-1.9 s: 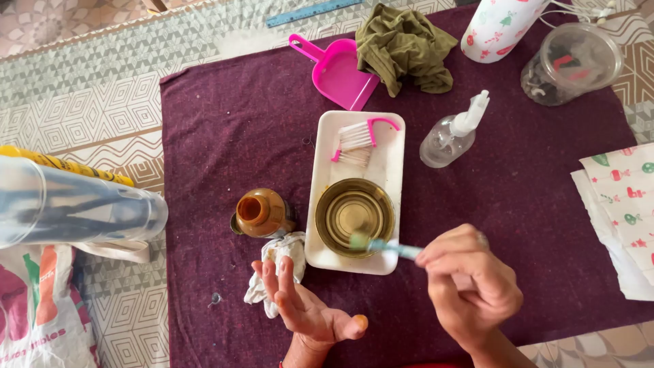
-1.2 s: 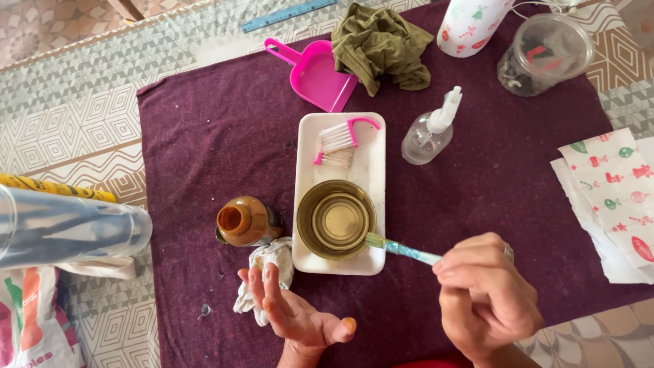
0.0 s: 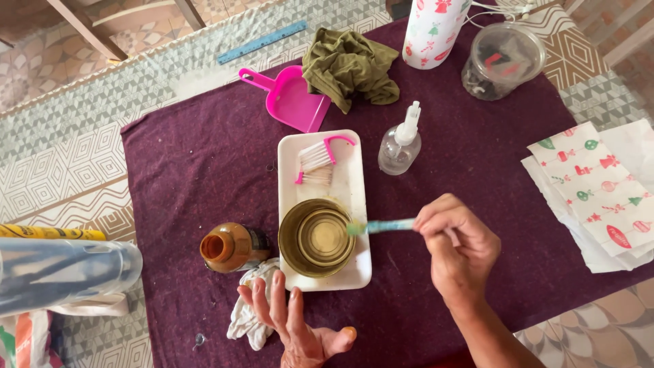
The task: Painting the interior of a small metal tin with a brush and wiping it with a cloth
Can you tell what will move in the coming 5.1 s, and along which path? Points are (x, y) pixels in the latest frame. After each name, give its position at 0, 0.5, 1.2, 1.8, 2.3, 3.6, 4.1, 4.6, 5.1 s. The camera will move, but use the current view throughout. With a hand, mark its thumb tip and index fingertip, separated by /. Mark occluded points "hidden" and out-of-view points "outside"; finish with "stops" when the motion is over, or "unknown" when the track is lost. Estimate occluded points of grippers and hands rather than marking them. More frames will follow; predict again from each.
blue-handled paintbrush: (392, 225) (390, 206) (347, 225) (315, 230) (284, 247) (333, 219) (357, 241) (367, 232) (374, 234)
left hand: (352, 338)/(296, 290) (359, 334)/(271, 301) (368, 344)/(276, 302) (346, 353)/(244, 320) (350, 334)/(241, 309) (374, 339)/(288, 257) (362, 347)/(254, 313) (332, 315)/(275, 300) (301, 304)/(260, 303)
right hand: (428, 228)/(425, 238) (424, 212)/(424, 228) (368, 251)/(368, 255) (332, 270)/(342, 269) (312, 280)/(318, 288) (363, 244)/(360, 239) (384, 258)/(390, 259) (395, 253)/(387, 237) (395, 262)/(409, 258)

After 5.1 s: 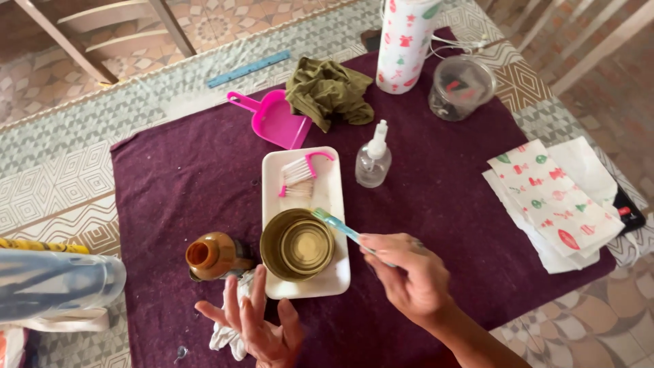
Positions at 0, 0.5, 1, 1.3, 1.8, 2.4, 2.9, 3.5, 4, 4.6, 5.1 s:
blue-handled paintbrush: (349, 233) (358, 248) (351, 273) (318, 319) (365, 280) (352, 301) (366, 286) (364, 295) (345, 303) (338, 311) (330, 319)
left hand: (284, 303)/(246, 299) (298, 320)/(254, 307) (302, 339)/(245, 315) (297, 354)/(246, 295) (284, 349)/(239, 318) (311, 350)/(257, 300) (328, 359)/(247, 309) (333, 349)/(260, 306) (336, 350)/(262, 306) stops
right hand: (369, 259)/(380, 253) (381, 273)/(392, 274) (367, 302)/(382, 306) (336, 351)/(351, 361) (390, 308)/(400, 306) (354, 316)/(368, 334) (368, 305)/(383, 317) (362, 305)/(375, 318) (347, 317)/(359, 328) (338, 323)/(351, 335) (338, 330)/(354, 343)

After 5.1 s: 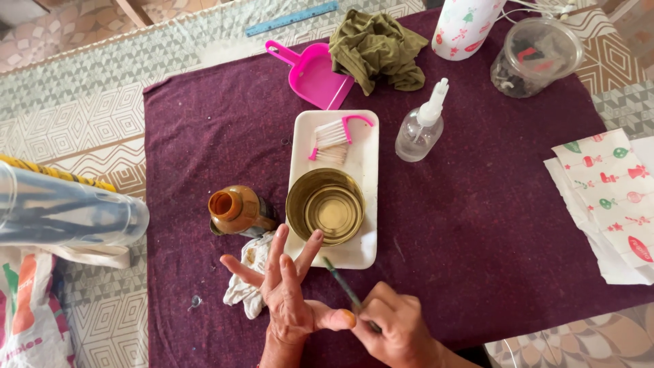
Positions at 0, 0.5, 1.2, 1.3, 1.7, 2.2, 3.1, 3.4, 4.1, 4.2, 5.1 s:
blue-handled paintbrush: (348, 291) (366, 283) (347, 296) (355, 288) (380, 283) (408, 247) (361, 282) (396, 241) (392, 238) (384, 265) (423, 234)
left hand: (355, 323)/(285, 261) (360, 325)/(287, 261) (357, 331)/(284, 260) (356, 332)/(283, 261) (359, 332)/(282, 262) (360, 333)/(284, 263) (361, 327)/(286, 258) (359, 326)/(284, 257) (358, 329)/(286, 253) (358, 326)/(283, 256) (331, 324)/(251, 256)
right hand: (355, 304)/(371, 320) (366, 294)/(378, 308) (351, 322)/(371, 332) (357, 310)/(374, 322) (375, 299)/(386, 311) (409, 265)/(428, 284) (365, 294)/(383, 310) (400, 250)/(411, 267) (399, 253)/(412, 271) (382, 272)/(396, 289) (433, 256)/(449, 268)

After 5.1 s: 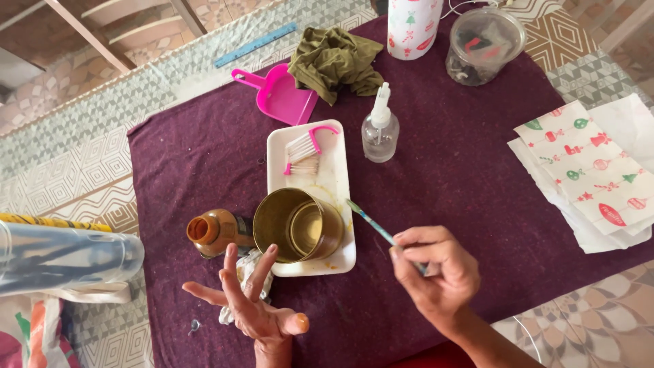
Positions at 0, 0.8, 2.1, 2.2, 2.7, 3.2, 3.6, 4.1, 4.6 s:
blue-handled paintbrush: (382, 232) (338, 303) (387, 256) (374, 270) (356, 276) (344, 271) (343, 277) (426, 263) (399, 220)
stained white cloth: (246, 283) (246, 283) (242, 283) (244, 282) (251, 293) (264, 300) (279, 328) (323, 267) (317, 204)
small gold metal tin: (296, 225) (295, 225) (283, 235) stops
left hand: (304, 330)/(221, 276) (310, 329)/(225, 278) (259, 312)/(254, 273) (256, 305)/(253, 272) (265, 294)/(252, 292) (261, 306)/(258, 284) (255, 310)/(262, 306) (351, 280)/(366, 269) (307, 236)/(292, 216)
right hand: (394, 252)/(409, 261) (347, 320)/(366, 328) (416, 277)/(413, 263) (404, 294)/(400, 276) (387, 286)/(376, 276) (376, 280)/(357, 259) (359, 287)/(345, 291) (377, 295)/(396, 283) (323, 214)/(320, 178)

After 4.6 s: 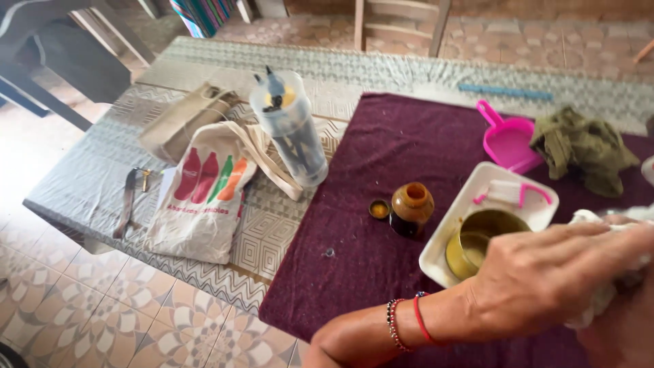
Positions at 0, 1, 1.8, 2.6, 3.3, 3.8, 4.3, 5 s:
blue-handled paintbrush: (652, 313) outside outside outside outside outside outside outside
stained white cloth: (608, 245) (599, 201) (621, 215) (596, 219) (575, 213) (582, 222) (612, 213) (523, 177)
left hand: (607, 262)/(640, 240) (583, 221)/(579, 180) (527, 221)/(563, 172) (472, 178)/(565, 148) (550, 191)/(575, 172) (572, 200)/(573, 168) (598, 249)/(604, 171) (523, 183)/(534, 163)
right hand: (568, 256)/(593, 229) (617, 194)/(614, 209) (639, 194)/(646, 214) (632, 187)/(623, 188) (566, 195)/(605, 203) (573, 188)/(605, 217) outside/(606, 199) outside/(596, 200)

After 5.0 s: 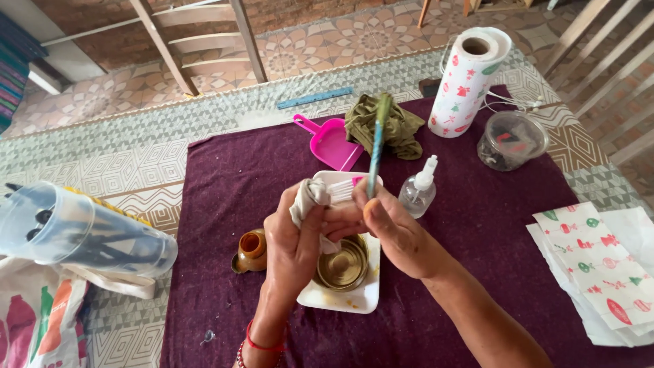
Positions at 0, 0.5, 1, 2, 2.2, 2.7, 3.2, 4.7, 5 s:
blue-handled paintbrush: (376, 151) (396, 143) (409, 134) (448, 123) (447, 126) (418, 129) (380, 150) (379, 142) (381, 141)
stained white cloth: (310, 204) (338, 203) (338, 212) (358, 223) (349, 225) (313, 217) (289, 203) (304, 238) (242, 211)
left hand: (315, 208)/(316, 186) (345, 238)/(319, 170) (323, 200)/(325, 207) (351, 227)/(349, 242) (308, 197)/(334, 224) (269, 204)/(284, 188) (299, 258)/(273, 177) (260, 202)/(301, 216) (237, 212)/(223, 179)
right hand: (382, 193)/(362, 206) (330, 211)/(368, 197) (348, 187)/(381, 187) (384, 158)/(412, 175) (377, 163)/(411, 179) (351, 193)/(386, 183) (338, 226)/(362, 211) (341, 213)/(378, 197) (344, 204)/(376, 199)

